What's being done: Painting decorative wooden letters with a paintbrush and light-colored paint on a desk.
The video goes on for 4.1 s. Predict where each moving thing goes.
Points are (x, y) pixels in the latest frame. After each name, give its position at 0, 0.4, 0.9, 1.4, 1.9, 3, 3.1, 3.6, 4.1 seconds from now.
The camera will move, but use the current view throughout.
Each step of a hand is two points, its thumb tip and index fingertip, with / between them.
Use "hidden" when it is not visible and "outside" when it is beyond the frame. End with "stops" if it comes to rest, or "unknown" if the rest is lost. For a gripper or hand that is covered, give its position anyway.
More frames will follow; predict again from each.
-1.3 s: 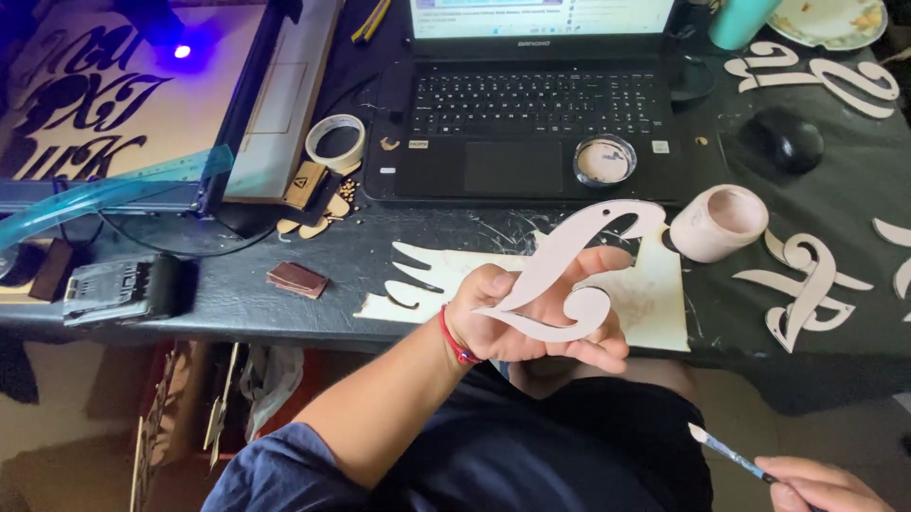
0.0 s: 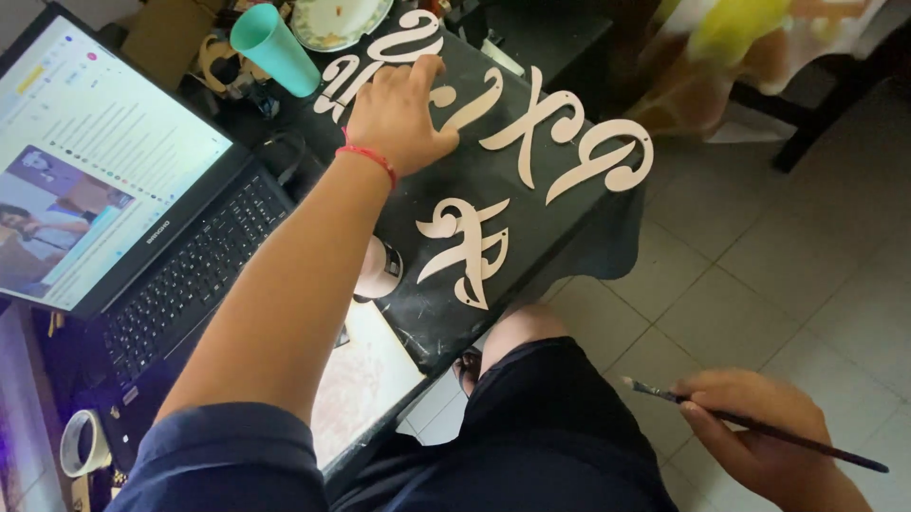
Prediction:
paintbrush with dark handle: (754, 424) (741, 396) (746, 398) (734, 414) (722, 441) (662, 330) (655, 330) (690, 431) (679, 382)
pale pink wooden script letter L: (470, 108) (480, 116) (504, 99) stops
pale pink wooden script letter X: (532, 124) (532, 124) (539, 120) (524, 72) (524, 108) (529, 121) stops
left hand: (449, 133)/(438, 74) (462, 123)/(465, 68) (493, 139)/(493, 142) (466, 114)/(458, 115) (479, 134)/(473, 125) (431, 103)/(443, 91) (424, 113)/(429, 95) (305, 93)/(296, 96) (338, 105)/(359, 95)
right hand: (683, 403)/(678, 400) (675, 378)/(672, 384) (675, 379)/(671, 384) (663, 397)/(665, 402) (652, 417)/(648, 421) (682, 286)/(684, 288) (673, 282)/(676, 286) (677, 433)/(698, 449) (677, 381)/(672, 385)

